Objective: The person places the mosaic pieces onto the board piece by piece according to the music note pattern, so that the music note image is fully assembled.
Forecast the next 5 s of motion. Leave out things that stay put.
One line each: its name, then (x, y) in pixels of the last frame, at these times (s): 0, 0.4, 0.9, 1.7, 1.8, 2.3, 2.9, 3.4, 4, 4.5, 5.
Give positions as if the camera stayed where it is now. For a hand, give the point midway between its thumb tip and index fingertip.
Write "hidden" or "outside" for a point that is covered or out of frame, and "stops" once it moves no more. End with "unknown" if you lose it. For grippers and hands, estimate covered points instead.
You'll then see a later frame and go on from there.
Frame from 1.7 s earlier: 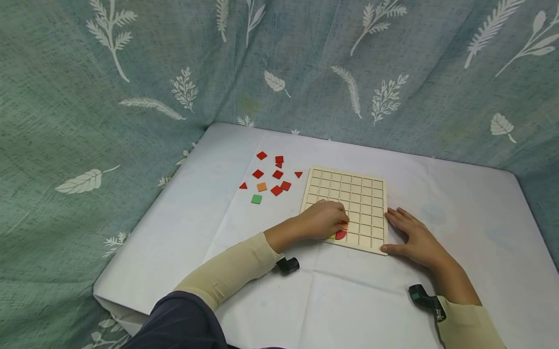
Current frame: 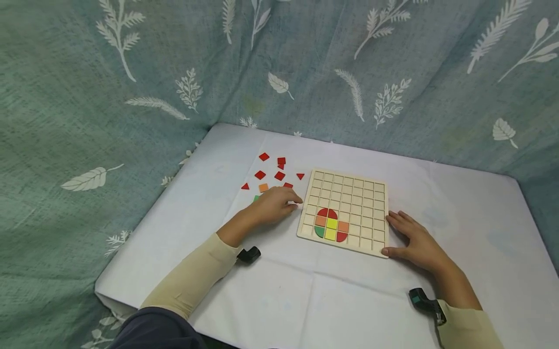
green square tile: (257, 198) (257, 198) (257, 198) (260, 201) (263, 201) (290, 202) (329, 209) (341, 213) stops
left hand: (289, 206) (265, 199) (246, 188) (250, 202) (252, 202) (280, 203) (317, 211) (330, 215) (331, 216) (328, 213) (306, 202)

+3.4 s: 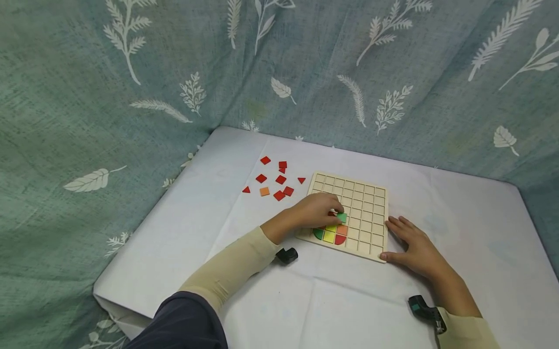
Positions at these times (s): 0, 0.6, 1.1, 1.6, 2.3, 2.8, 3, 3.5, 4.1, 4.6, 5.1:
orange square tile: (265, 191) (265, 191) (265, 191) (265, 191) (264, 191) (262, 191) (262, 191) (276, 190) (316, 198) (338, 207) (346, 210)
left hand: (331, 219) (332, 220) (329, 217) (307, 206) (259, 191) (254, 191) (255, 191) (268, 189) (308, 200) (329, 206) (338, 211)

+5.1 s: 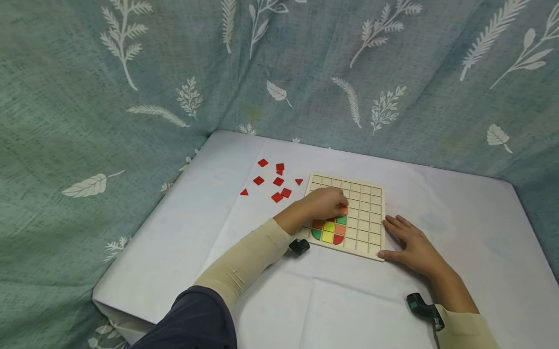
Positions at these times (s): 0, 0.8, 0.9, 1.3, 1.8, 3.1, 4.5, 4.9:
red square tile: (277, 197) (277, 197) (277, 197) (277, 197) (277, 197) (278, 195) (285, 188) (301, 190)
left hand: (335, 211) (335, 209) (336, 209) (336, 208) (318, 206) (274, 194) (277, 192) (293, 192)

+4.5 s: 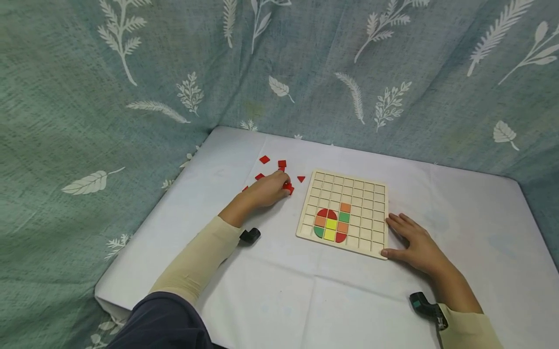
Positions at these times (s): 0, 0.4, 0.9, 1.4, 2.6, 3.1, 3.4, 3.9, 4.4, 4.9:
red square tile: (287, 186) (304, 188) (325, 192) (341, 195) (349, 200) stops
left hand: (279, 189) (295, 190) (315, 194) (332, 197) (337, 199) (332, 191) (337, 197) (337, 194) (313, 189) (285, 183)

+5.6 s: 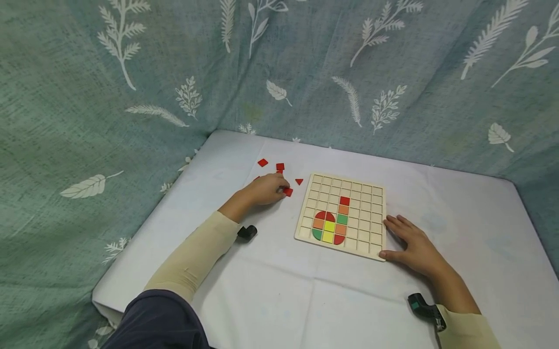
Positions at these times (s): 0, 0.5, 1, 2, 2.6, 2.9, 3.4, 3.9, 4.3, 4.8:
red square tile: (288, 192) (290, 190) (307, 186) (347, 198) (353, 201) stops
left hand: (277, 192) (280, 192) (297, 187) (336, 198) (343, 201) (346, 202) (346, 203) (344, 202) (330, 195) (295, 190)

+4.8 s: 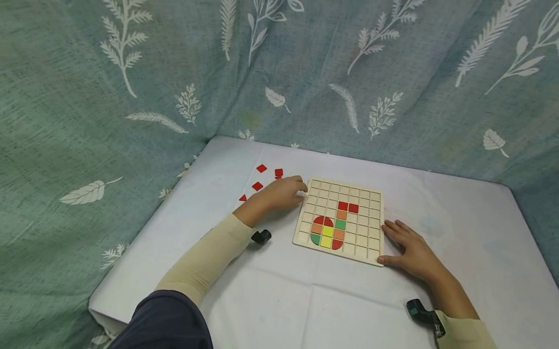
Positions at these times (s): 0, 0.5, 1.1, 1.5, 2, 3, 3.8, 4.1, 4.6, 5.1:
red square tile: (278, 186) (278, 186) (278, 187) (278, 186) (283, 183) (319, 190) (343, 193) (351, 197) (359, 206) (363, 210)
left hand: (294, 195) (268, 187) (267, 187) (267, 186) (272, 185) (309, 192) (333, 193) (340, 197) (349, 204) (353, 209)

